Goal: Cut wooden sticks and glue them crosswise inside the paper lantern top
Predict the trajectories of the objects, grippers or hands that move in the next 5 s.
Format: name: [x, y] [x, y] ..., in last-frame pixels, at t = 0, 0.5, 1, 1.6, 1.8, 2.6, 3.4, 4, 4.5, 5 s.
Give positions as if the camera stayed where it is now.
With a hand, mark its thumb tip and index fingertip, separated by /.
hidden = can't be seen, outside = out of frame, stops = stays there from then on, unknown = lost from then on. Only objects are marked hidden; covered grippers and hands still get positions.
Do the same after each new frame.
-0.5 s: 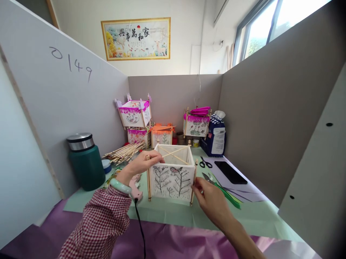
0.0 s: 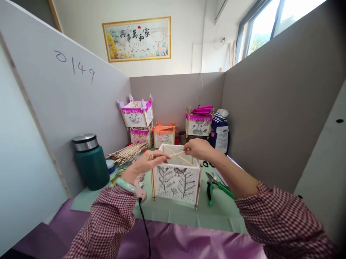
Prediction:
thin wooden stick: [176, 154] [175, 154] [176, 154] [180, 152] [182, 151] [182, 150] [182, 150] [182, 150] [179, 147] [171, 150]
left hand: [167, 158]/[171, 160] [155, 147]/[161, 153] [156, 146]/[161, 154] [178, 155]/[178, 156] [176, 155]/[180, 156] [172, 155]/[178, 153] [174, 155]/[179, 154] [176, 155]/[180, 154] [178, 153]/[179, 149] [156, 148]/[158, 150]
right hand: [187, 152]/[184, 151] [190, 151]/[188, 155] [189, 151]/[190, 157] [188, 152]/[187, 157] [189, 149]/[185, 147] [195, 148]/[191, 144] [195, 149]/[190, 145] [196, 148]/[191, 145] [183, 153]/[179, 155] [184, 148]/[180, 152]

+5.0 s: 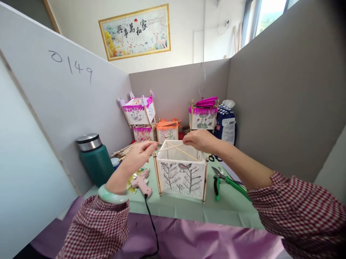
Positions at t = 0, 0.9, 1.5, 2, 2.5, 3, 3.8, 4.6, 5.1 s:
thin wooden stick: [174, 146] [178, 149] [180, 147] [180, 148] [180, 149] [179, 149] [174, 151] [179, 150] [183, 148]
left hand: [157, 145]/[160, 146] [167, 154]/[168, 158] [165, 153]/[165, 158] [163, 153]/[165, 160] [167, 154]/[167, 159] [165, 155]/[166, 160] [161, 147]/[162, 156] [166, 155]/[167, 160] [166, 151]/[167, 153]
right hand: [187, 143]/[184, 147] [188, 145]/[186, 148] [201, 137]/[199, 134] [200, 140]/[197, 137] [202, 136]/[199, 134] [192, 140]/[190, 143] [182, 148]/[180, 152] [209, 128]/[205, 131] [206, 138]/[203, 140]

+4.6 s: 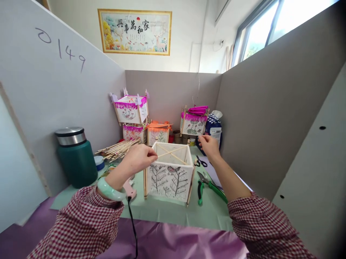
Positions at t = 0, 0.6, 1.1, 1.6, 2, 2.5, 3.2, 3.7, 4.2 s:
left hand: [155, 157]/[156, 161] [156, 153]/[157, 155] [155, 151]/[155, 153] unknown
right hand: [199, 134]/[195, 137] [195, 143]/[192, 145] [192, 143]/[190, 143] [182, 150]/[178, 152] [181, 149]/[177, 152] [181, 150]/[176, 152] [196, 137]/[193, 137] [195, 144]/[193, 149] [193, 147]/[195, 151]

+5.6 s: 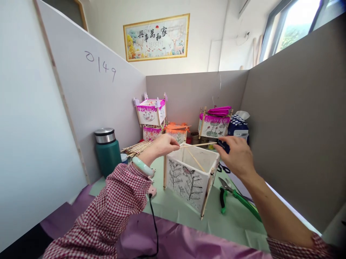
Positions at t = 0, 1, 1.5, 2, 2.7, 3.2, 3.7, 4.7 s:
thin wooden stick: [197, 145] [223, 186] stops
left hand: [178, 149]/[181, 151] [139, 147]/[140, 147] [150, 153]/[149, 151] [144, 143]/[142, 140] [138, 136]/[137, 138] [139, 150]/[137, 147] [141, 152]/[138, 149] [140, 156]/[137, 154]
right hand: [215, 145]/[218, 138] [229, 188]/[229, 190] stops

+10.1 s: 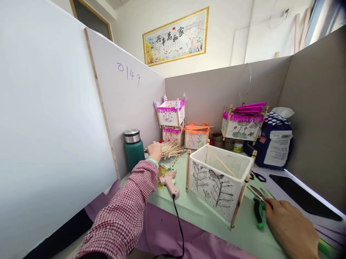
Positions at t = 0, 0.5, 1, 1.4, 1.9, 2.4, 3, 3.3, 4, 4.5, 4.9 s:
white paper lantern with tree drawings: [219, 181] [219, 181] [215, 179] [207, 160] [212, 159] stops
green-handled cutting pliers: [262, 203] [262, 203] [262, 203] [262, 203] [262, 203] [262, 203] [262, 203] [262, 203] [262, 203] [264, 206] [336, 224]
long knobbly wooden stick: hidden [165, 134] [176, 122] [218, 164] [252, 200] [241, 184] [227, 174] [225, 171] [237, 180] [234, 179] [232, 179]
left hand: [160, 148]/[158, 146] [160, 134]/[159, 134] [149, 146]/[150, 146] [189, 181]/[188, 181] [221, 202]/[219, 205] [223, 201]/[225, 206] [219, 197]/[222, 205] [219, 196]/[222, 205] [223, 202]/[224, 211] [222, 200]/[224, 210] [221, 199]/[225, 210]
right hand: [266, 201]/[264, 202] [267, 200]/[265, 201] [229, 218]/[234, 223] [222, 193]/[223, 193] [241, 198]/[233, 201] [228, 199]/[228, 195] [213, 181]/[218, 185] unknown

